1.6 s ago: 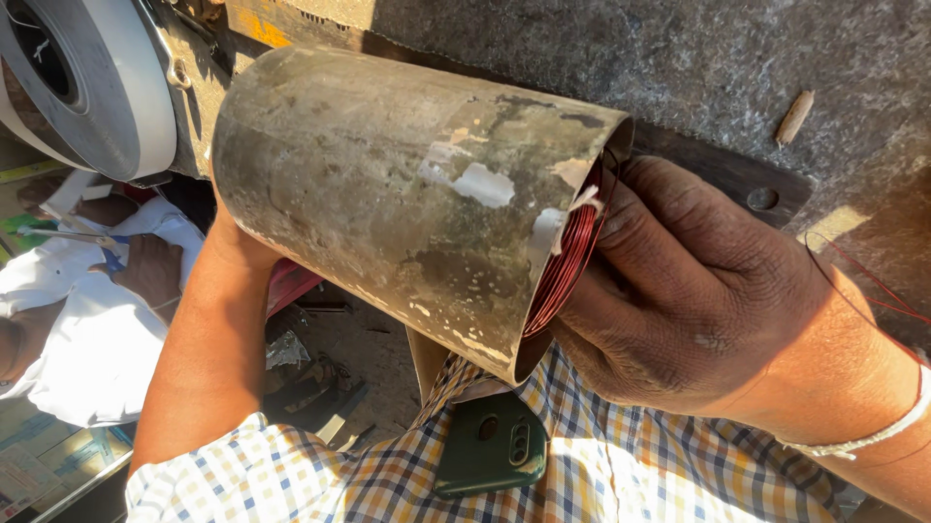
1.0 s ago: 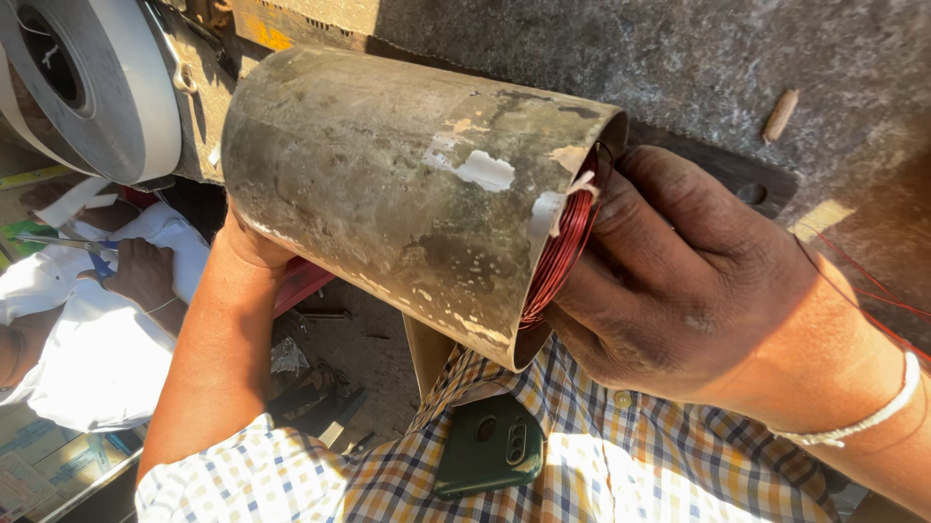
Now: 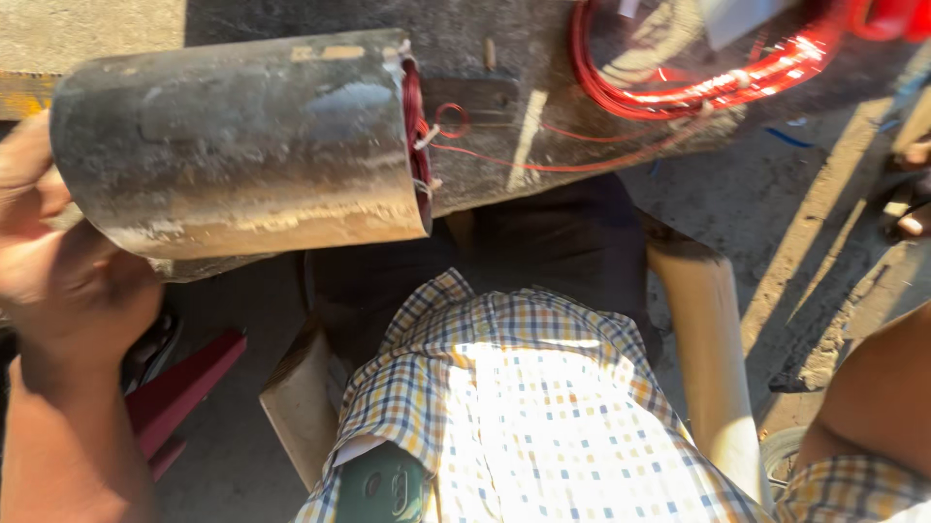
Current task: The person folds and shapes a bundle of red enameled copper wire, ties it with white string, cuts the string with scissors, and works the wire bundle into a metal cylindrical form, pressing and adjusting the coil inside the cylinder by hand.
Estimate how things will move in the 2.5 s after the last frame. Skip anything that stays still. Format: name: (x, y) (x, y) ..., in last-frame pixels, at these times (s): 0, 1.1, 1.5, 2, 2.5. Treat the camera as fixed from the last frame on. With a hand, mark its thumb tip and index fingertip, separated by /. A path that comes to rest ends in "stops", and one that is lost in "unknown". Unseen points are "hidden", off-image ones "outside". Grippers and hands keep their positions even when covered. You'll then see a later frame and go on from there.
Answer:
metal cylinder with red wire windings: (240, 145) (276, 325) stops
red-handled scissors: (890, 17) (890, 17) (898, 9) outside outside
white insulation paper sheet: (745, 19) (666, 194) (515, 336) (305, 374) (245, 400)
left hand: (158, 219)/(147, 189) (398, 379)/(411, 380) (517, 379)/(503, 359) (316, 404)/(313, 404) (260, 429)/(258, 439)

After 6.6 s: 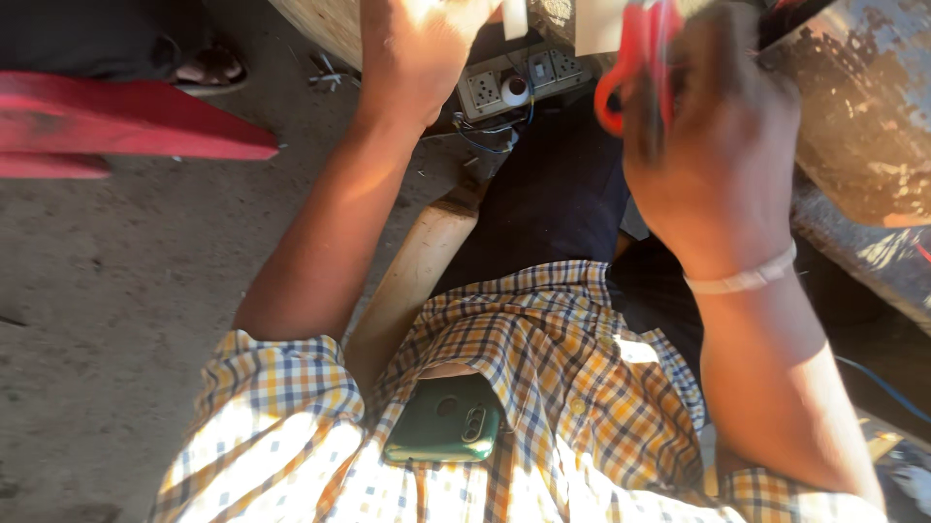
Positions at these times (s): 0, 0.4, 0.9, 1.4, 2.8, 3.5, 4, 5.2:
metal cylinder with red wire windings: (866, 102) (866, 102) (866, 102) (866, 102) (866, 102) (866, 102) (848, 70) (785, 62)
red-handled scissors: (637, 65) (619, 48) (609, 57) stops
narrow white paper strip: hidden (525, 121) (674, 260) (698, 296) (729, 309) (922, 266) hidden hidden
right hand: (620, 58)/(663, 42) (640, 117)/(637, 103) (667, 270)/(685, 238) (703, 310)/(747, 292) (738, 335)/(780, 315) (901, 282)/outside (886, 188)/outside (901, 177)/outside

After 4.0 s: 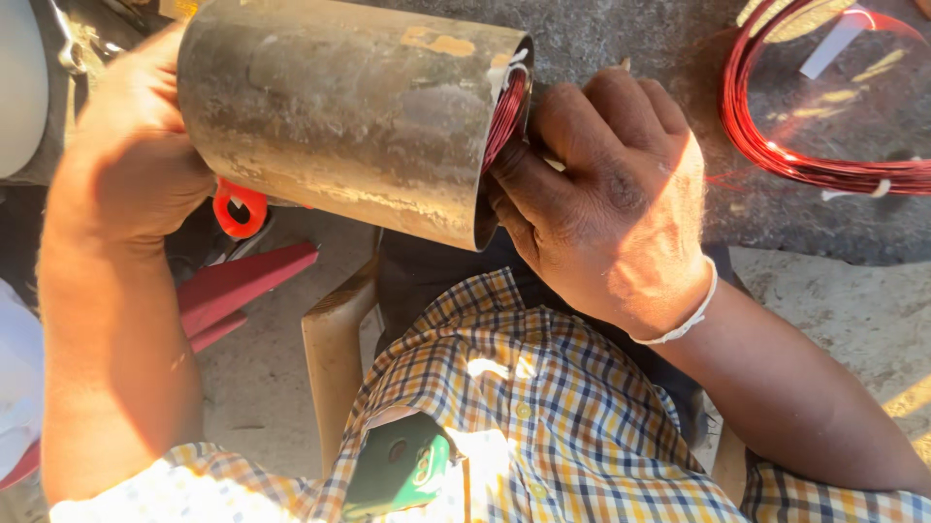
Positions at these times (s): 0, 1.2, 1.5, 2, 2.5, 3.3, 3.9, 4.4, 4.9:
metal cylinder with red wire windings: (349, 119) (341, 119) (359, 118) (344, 124) (342, 121) (332, 132) stops
left hand: (285, 129)/(276, 66) (281, 181)/(302, 122) (300, 176)/(318, 115) (270, 131)/(276, 74) (294, 155)/(287, 81) (289, 171)/(283, 83) (254, 143)/(240, 99) (290, 163)/(271, 97) (271, 168)/(265, 105)
right hand: (501, 194)/(496, 157) (492, 183)/(472, 139) (486, 167)/(457, 142) (473, 181)/(429, 140) (481, 178)/(471, 148) (476, 199)/(455, 160) (458, 198)/(427, 152) (482, 207)/(457, 166) (474, 199)/(425, 151)

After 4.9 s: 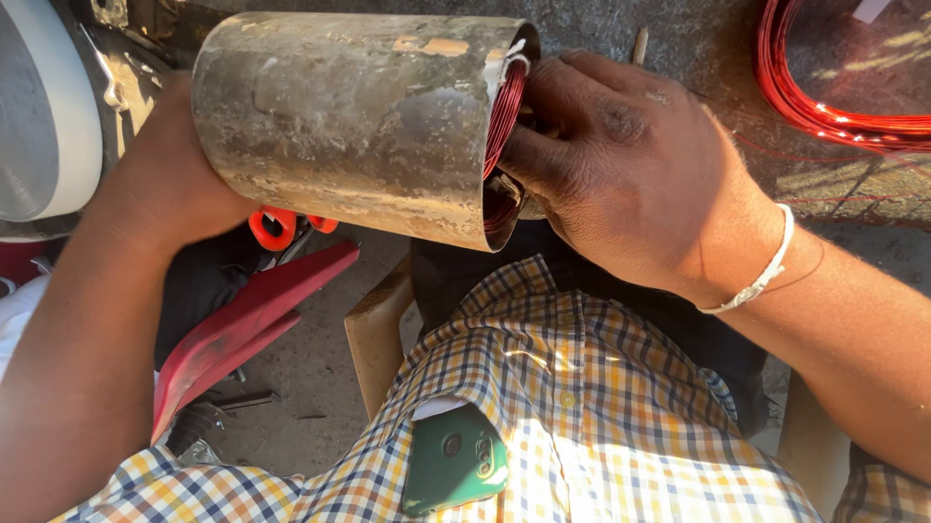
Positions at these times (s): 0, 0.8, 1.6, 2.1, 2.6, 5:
metal cylinder with red wire windings: (361, 126) (362, 136) (356, 151) (345, 194) (379, 163) (389, 177)
left hand: (312, 167)/(301, 105) (334, 182)/(317, 118) (333, 168)/(320, 123) (289, 184)/(279, 151) (225, 146)/(234, 128) (227, 131)/(251, 117)
right hand: (519, 177)/(464, 131) (531, 207)/(483, 171) (517, 200)/(468, 179) (521, 206)/(512, 200) unknown

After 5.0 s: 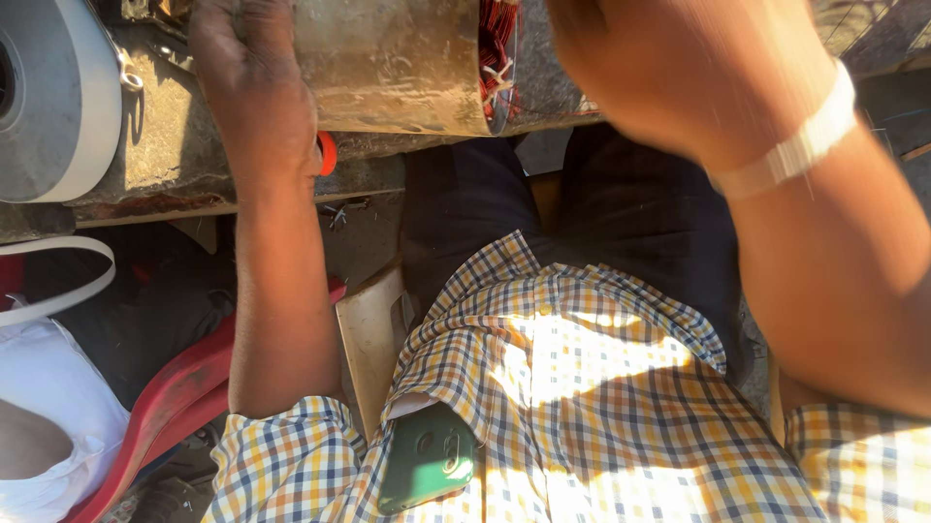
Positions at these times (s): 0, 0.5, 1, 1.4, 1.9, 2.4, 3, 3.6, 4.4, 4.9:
metal cylinder with red wire windings: (396, 61) (382, 35) (375, 11) (365, 17) (361, 11) (362, 26) (366, 14) (373, 19) (377, 28) (374, 36)
left hand: outside outside/(277, 31) outside (329, 51)/(316, 4) (316, 16)/(294, 3) (294, 17)/(290, 22) outside outside (284, 1)/outside (304, 35)/(276, 28)

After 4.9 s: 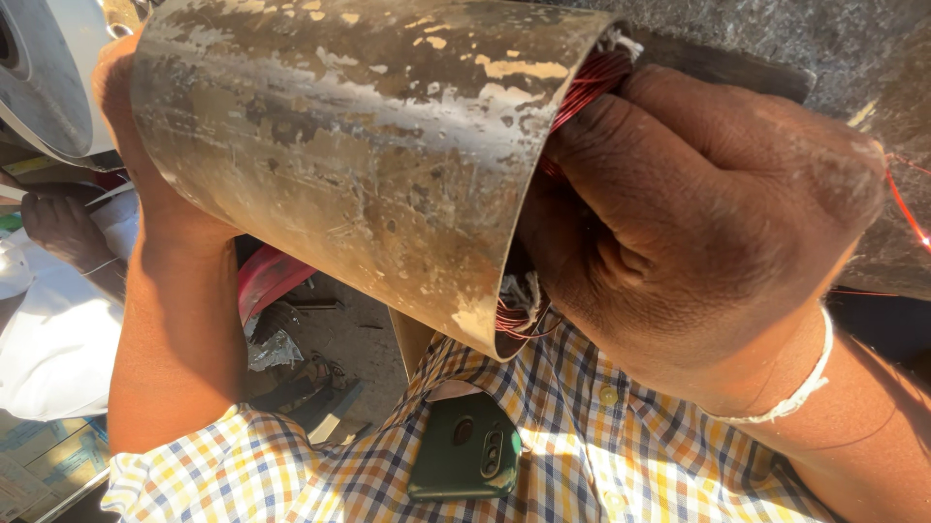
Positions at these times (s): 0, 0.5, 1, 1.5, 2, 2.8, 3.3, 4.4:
metal cylinder with red wire windings: (364, 160) (366, 151) (370, 147) (356, 134) (371, 145) (351, 146) (360, 157) (379, 150)
left hand: (290, 101)/(257, 79) (300, 89)/(274, 64) (179, 39)/(223, 15) (186, 49)/(218, 14) (200, 86)/(223, 44) (248, 78)/(240, 24) (285, 147)/(263, 53) (226, 71)/(274, 38)
right hand: (553, 166)/(528, 101) (548, 161)/(562, 145) (530, 131)/(524, 81) (542, 142)/(526, 67) (549, 138)/(533, 99) (513, 158)/(526, 132) (465, 191)/(470, 143) (540, 188)/(534, 147)

